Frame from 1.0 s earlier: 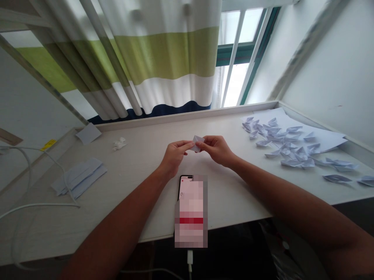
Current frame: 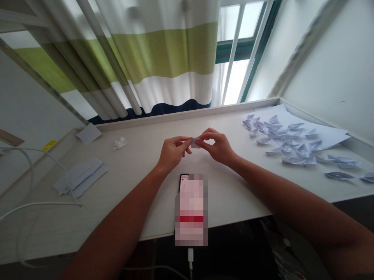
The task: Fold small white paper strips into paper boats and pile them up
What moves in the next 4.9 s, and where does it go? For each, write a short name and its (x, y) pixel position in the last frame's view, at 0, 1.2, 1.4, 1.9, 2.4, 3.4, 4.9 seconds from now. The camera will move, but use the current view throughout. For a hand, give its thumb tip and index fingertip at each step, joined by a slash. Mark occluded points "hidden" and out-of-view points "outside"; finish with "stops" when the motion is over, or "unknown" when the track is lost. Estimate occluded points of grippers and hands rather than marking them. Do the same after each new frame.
left hand: (195, 140)/(194, 140) (202, 146)/(199, 145) (203, 146)/(201, 146) (203, 146)/(200, 150) (203, 146)/(198, 149) (190, 144)/(193, 145) (198, 142)/(196, 141)
right hand: (193, 142)/(194, 142) (195, 142)/(202, 136) (195, 141)/(203, 135) (193, 144)/(201, 137) (194, 141)/(198, 138) (195, 142)/(197, 148) (193, 144)/(196, 148)

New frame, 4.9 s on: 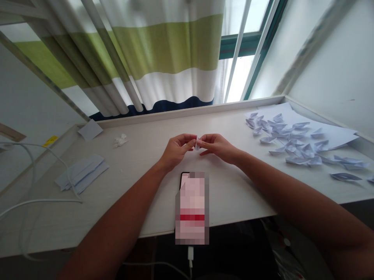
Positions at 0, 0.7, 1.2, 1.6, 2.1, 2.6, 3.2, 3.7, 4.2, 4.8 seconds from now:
left hand: (200, 140)/(198, 139) (200, 141)/(199, 141) (200, 138)/(197, 140) (200, 138)/(198, 138) (200, 138)/(199, 139) (198, 140)/(195, 137) (202, 142)/(193, 146) (201, 140)/(196, 145) (196, 137)/(190, 142) (197, 138)/(192, 141)
right hand: (195, 142)/(198, 146) (195, 140)/(197, 148) (197, 138)/(194, 147) (196, 139)/(194, 146) (195, 138)/(198, 145) (197, 141)/(198, 143) (194, 144)/(198, 144) (194, 146)/(199, 143) (192, 151)/(190, 149) (195, 149)/(195, 149)

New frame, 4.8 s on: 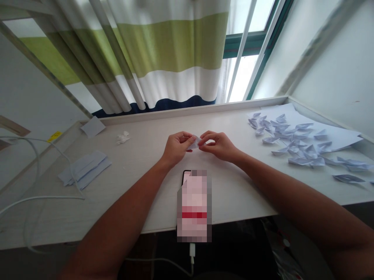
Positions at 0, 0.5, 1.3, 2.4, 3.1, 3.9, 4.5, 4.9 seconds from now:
small folded white paper: (195, 142) (194, 145) (193, 148) (192, 152) (197, 143) (197, 143) (197, 146) (197, 147)
left hand: (200, 137)/(195, 140) (201, 139)/(196, 142) (201, 141)/(196, 143) (203, 146)/(197, 149) (203, 142)/(198, 140) (205, 143)/(202, 144) (205, 146)/(200, 149) (204, 150)/(198, 152)
right hand: (198, 148)/(198, 147) (197, 150)/(197, 149) (195, 153)/(197, 152) (197, 157)/(195, 158) (199, 143)/(200, 142) (198, 140)/(201, 146) (196, 141)/(202, 143) (195, 146)/(202, 149)

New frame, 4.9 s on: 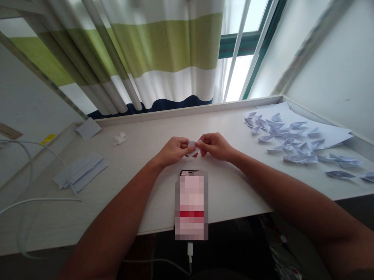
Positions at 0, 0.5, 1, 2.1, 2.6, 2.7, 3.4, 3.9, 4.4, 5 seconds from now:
small folded white paper: (193, 147) (196, 144) (190, 136) (184, 137) (186, 138) (186, 139) (186, 139) (186, 139) (190, 139) (193, 133)
left hand: (201, 150)/(195, 151) (198, 144)/(196, 148) (188, 136)/(188, 139) (181, 137)/(184, 134) (184, 135)/(186, 136) (184, 135)/(186, 136) (185, 136)/(187, 137) (185, 137)/(187, 138) (189, 136)/(191, 136) (196, 135)/(192, 134)
right hand: (191, 146)/(199, 149) (198, 137)/(199, 143) (190, 150)/(191, 140) (184, 176)/(179, 145) (186, 174)/(179, 146) (185, 175)/(179, 147) (186, 173)/(179, 147) (188, 172)/(180, 149) (196, 144)/(192, 140) (192, 140)/(196, 141)

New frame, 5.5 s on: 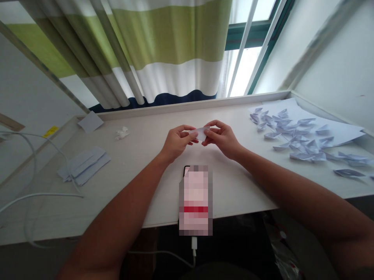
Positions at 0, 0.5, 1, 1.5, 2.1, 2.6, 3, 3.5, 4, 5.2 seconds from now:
small folded white paper: (200, 135) (201, 138) (203, 138) (202, 139) (202, 130) (202, 126) (202, 129) (199, 129) (197, 134) (195, 133)
left hand: (202, 134)/(197, 132) (200, 131)/(199, 135) (204, 139)/(200, 140) (203, 139)/(197, 143) (202, 138)/(202, 132) (197, 132)/(194, 128) (204, 131)/(198, 132) (205, 129)/(198, 130) (205, 134)/(200, 134) (204, 134)/(199, 127)
right hand: (203, 130)/(206, 129) (203, 131)/(206, 134) (199, 135)/(203, 133) (199, 131)/(204, 136) (198, 132)/(201, 130) (202, 129)/(203, 124) (200, 133)/(203, 127) (201, 132)/(201, 128) (199, 134)/(202, 135) (200, 135)/(202, 138)

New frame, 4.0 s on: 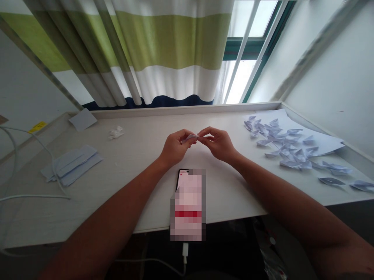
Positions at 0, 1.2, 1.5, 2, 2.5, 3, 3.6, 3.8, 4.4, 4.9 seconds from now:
small folded white paper: (193, 138) (191, 136) (196, 127) (195, 128) (196, 128) (196, 128) (199, 134) (195, 139) stops
left hand: (201, 138)/(196, 138) (200, 138)/(196, 130) (193, 131)/(185, 132) (193, 131)/(188, 127) (192, 131)/(189, 132) (191, 129)/(189, 128) (195, 136)/(194, 135) (200, 144)/(199, 132) (205, 145)/(200, 137) (200, 139)/(196, 133)
right hand: (195, 138)/(198, 139) (196, 139)/(198, 141) (202, 129)/(202, 133) (202, 130)/(201, 134) (203, 129)/(201, 133) (203, 128)/(202, 135) (202, 130)/(204, 128) (200, 136)/(200, 134) (197, 138)/(198, 137) (194, 138)/(192, 137)

